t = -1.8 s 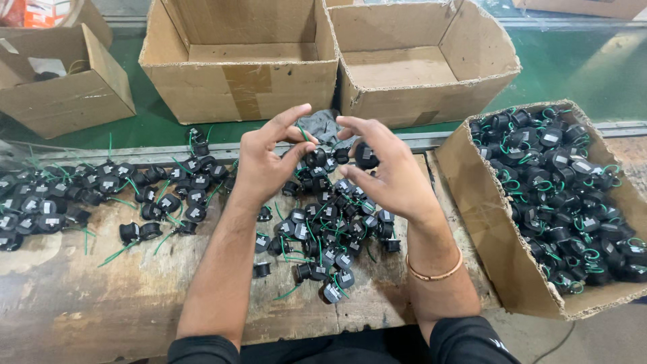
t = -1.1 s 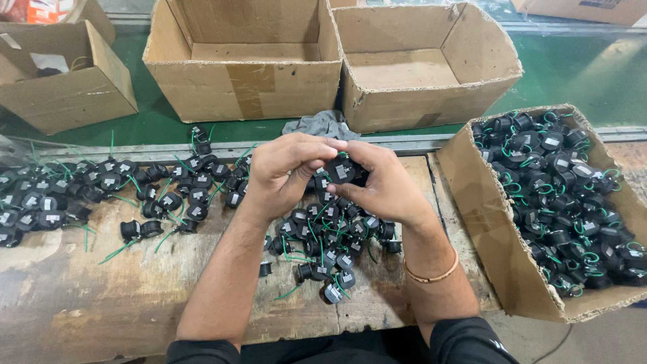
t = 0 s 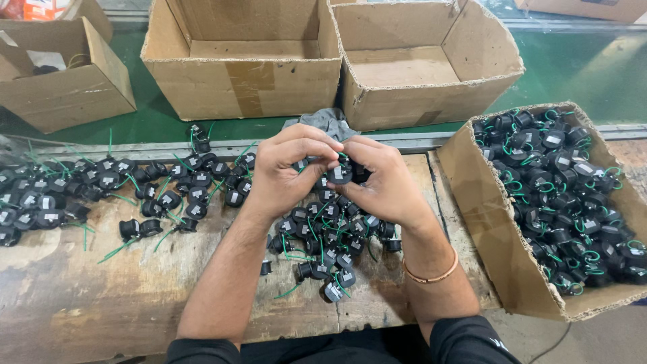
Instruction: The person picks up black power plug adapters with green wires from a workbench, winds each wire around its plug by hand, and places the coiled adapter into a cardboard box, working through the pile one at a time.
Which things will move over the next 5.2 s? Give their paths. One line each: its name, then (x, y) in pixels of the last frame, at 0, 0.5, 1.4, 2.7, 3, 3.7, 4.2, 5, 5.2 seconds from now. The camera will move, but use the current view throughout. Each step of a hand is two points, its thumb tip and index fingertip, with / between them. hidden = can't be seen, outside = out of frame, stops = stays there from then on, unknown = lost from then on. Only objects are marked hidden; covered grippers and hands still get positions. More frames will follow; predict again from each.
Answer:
black adapter with green wire: (340, 173) (357, 163) (408, 136) (594, 140) hidden hidden hidden hidden hidden
black adapter with green wire: (361, 173) (377, 166) hidden hidden hidden hidden hidden hidden hidden
left hand: (333, 161)/(334, 154) (341, 162)/(338, 151) (326, 189)/(326, 188) (344, 178)/(341, 168) (364, 181)/(359, 169) (355, 220)/(373, 122) (355, 229)/(351, 193) (347, 220)/(330, 162) (248, 204)/(221, 174)
right hand: (330, 186)/(338, 161) (340, 178)/(349, 152) (383, 141)/(406, 101) (614, 132)/(609, 105) outside (341, 260)/(313, 174) (312, 288)/(287, 227) (415, 230)/(431, 192) (495, 220)/(519, 179)

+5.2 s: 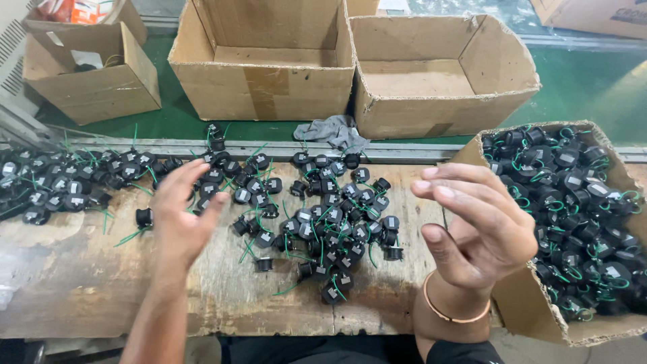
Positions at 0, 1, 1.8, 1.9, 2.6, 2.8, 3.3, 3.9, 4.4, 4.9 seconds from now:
bunch of black adapters with green wires: (126, 172) (153, 187) (215, 196) (227, 189) stops
black adapter with green wire: hidden (181, 122) (181, 122) (180, 120) (242, 128) (242, 128) (240, 149) hidden hidden hidden
black adapter with green wire: hidden hidden hidden hidden hidden hidden hidden (296, 246) (288, 199) (315, 199)
left hand: (227, 196)/(204, 167) (182, 188)/(152, 167) (219, 169)/(199, 151) (187, 116)/(178, 106) (238, 152)/(241, 143) (232, 116)/(218, 91) (238, 156)/(242, 148) (303, 232)/(303, 225) (282, 215)/(277, 200) (285, 201)/(282, 194)
right hand: (415, 219)/(437, 182) (227, 362)/outside (270, 296)/(253, 282) (263, 299)/(252, 279) (282, 284)/(272, 272) (282, 291)/(271, 280) (286, 299)/(276, 289) (294, 272)/(307, 230) (290, 215)/(285, 190) (313, 212)/(313, 191)

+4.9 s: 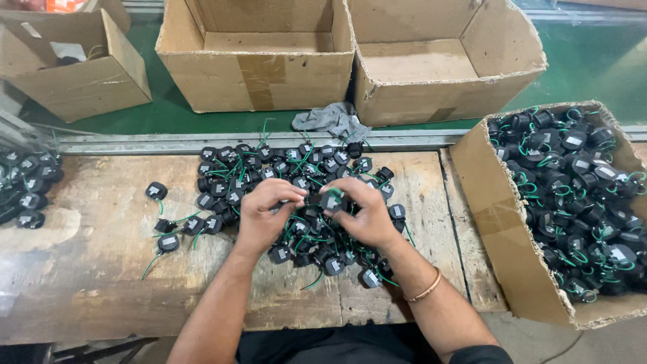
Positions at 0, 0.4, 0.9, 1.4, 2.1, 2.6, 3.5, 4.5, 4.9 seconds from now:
black adapter with green wire: (332, 200) (345, 198) (330, 216) hidden hidden hidden hidden hidden hidden
black adapter with green wire: hidden hidden (298, 216) (314, 222) (309, 226) (345, 202) hidden hidden hidden
black adapter with green wire: hidden hidden hidden hidden hidden (276, 208) (302, 237) (335, 220) (343, 215)
black adapter with green wire: hidden hidden hidden hidden hidden hidden hidden (286, 213) (273, 208)
left hand: (301, 204)/(299, 197) (293, 229)/(291, 220) (288, 212)/(288, 212) (293, 214)/(294, 211) (304, 218)/(298, 213) (279, 212)/(279, 200) (299, 220)/(298, 219) (271, 228)/(288, 224) (263, 197)/(265, 191)
right hand: (330, 213)/(329, 192) (341, 212)/(338, 177) (318, 233)/(308, 192) (312, 238)/(305, 211) (301, 239)/(313, 215) (324, 204)/(339, 186) (295, 256)/(292, 230) (309, 226)/(325, 217) (312, 222)/(319, 202)

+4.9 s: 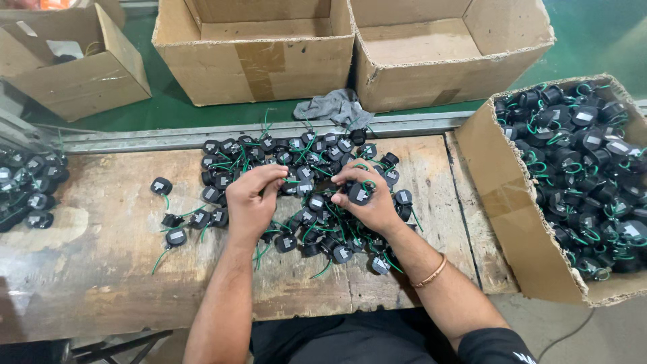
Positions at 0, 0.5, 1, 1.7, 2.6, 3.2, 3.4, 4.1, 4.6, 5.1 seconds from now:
black adapter with green wire: (360, 193) (342, 207) (342, 212) (375, 177) (351, 196) (345, 206) (349, 203) (359, 202) (467, 146) outside
black adapter with green wire: (290, 188) (321, 206) (321, 212) (361, 162) (330, 188) (324, 199) (329, 195) (341, 193) (437, 146) (634, 171)
black adapter with green wire: hidden hidden hidden (290, 216) (309, 209) (310, 215) (314, 213) (323, 206) hidden hidden
left hand: (280, 178)/(282, 171) (306, 200)/(316, 192) (319, 205)/(311, 198) (289, 217)/(292, 208) (304, 192)/(299, 187) (303, 190)/(299, 186) (303, 190)/(300, 185) (318, 200)/(310, 195) (323, 197)/(319, 191) (340, 188)/(339, 181)
right hand: (330, 201)/(335, 181) (318, 223)/(322, 195) (319, 227)/(319, 199) (356, 179)/(352, 155) (332, 211)/(324, 183) (324, 224)/(314, 192) (325, 222)/(319, 191) (329, 214)/(332, 190) (449, 160)/(462, 132) (618, 183)/outside

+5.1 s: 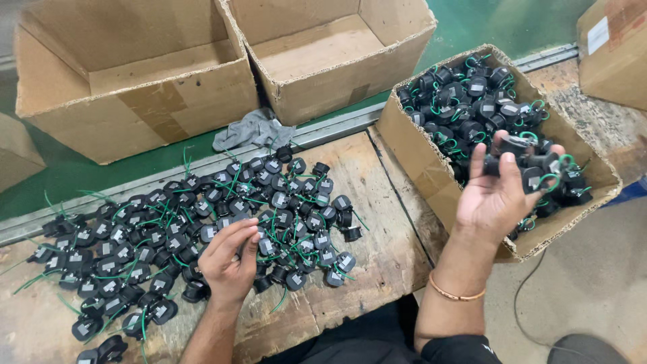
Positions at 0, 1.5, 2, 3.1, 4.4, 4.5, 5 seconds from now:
black adapter with green wire: hidden (246, 275) (249, 265) (265, 253) (287, 221) (278, 229) (281, 243)
black adapter with green wire: hidden hidden hidden hidden (226, 229) (228, 230) (256, 251)
left hand: (258, 232)/(253, 227) (259, 283)/(252, 274) (239, 265)/(228, 259) (252, 245)/(234, 244) (217, 234)/(214, 232) (227, 241)/(224, 241) (248, 257)/(244, 247)
right hand: (505, 161)/(557, 153) (288, 221)/(281, 212) (278, 270)/(255, 232) (267, 259)/(257, 241) (275, 235)/(264, 205) (270, 251)/(255, 212) (268, 260)/(256, 237)

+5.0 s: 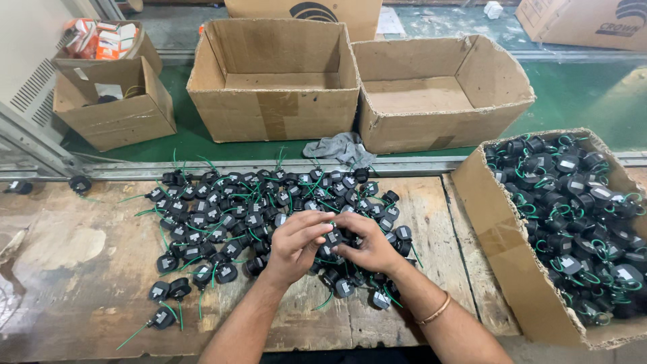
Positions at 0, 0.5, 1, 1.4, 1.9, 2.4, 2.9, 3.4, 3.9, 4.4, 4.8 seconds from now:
black adapter with green wire: (332, 237) (332, 243) (380, 203) (374, 203) (362, 219) hidden hidden hidden hidden hidden hidden
black adapter with green wire: hidden hidden hidden hidden (307, 217) (330, 235) (335, 243) (375, 222) (369, 230) (349, 241) (345, 247)
black adapter with green wire: hidden hidden hidden hidden hidden hidden hidden (316, 235) (311, 231) (331, 235) (327, 238)
left hand: (328, 237)/(329, 226) (333, 233)/(321, 232) (324, 233)/(330, 211) (318, 222)/(323, 208) (302, 209)/(304, 203) (311, 223)/(315, 215) (330, 233)/(318, 228) (315, 238)/(314, 220) (306, 221)/(307, 219) (320, 237)/(327, 227) (328, 231)/(318, 229)
right hand: (335, 251)/(332, 227) (333, 248)/(330, 229) (370, 214)/(377, 194) (366, 213)/(380, 178) (346, 227)/(345, 205) (327, 253)/(325, 228) (332, 246)/(333, 223) (348, 224)/(365, 214) (342, 238)/(342, 206) (328, 251)/(328, 224) (329, 250)/(328, 226)

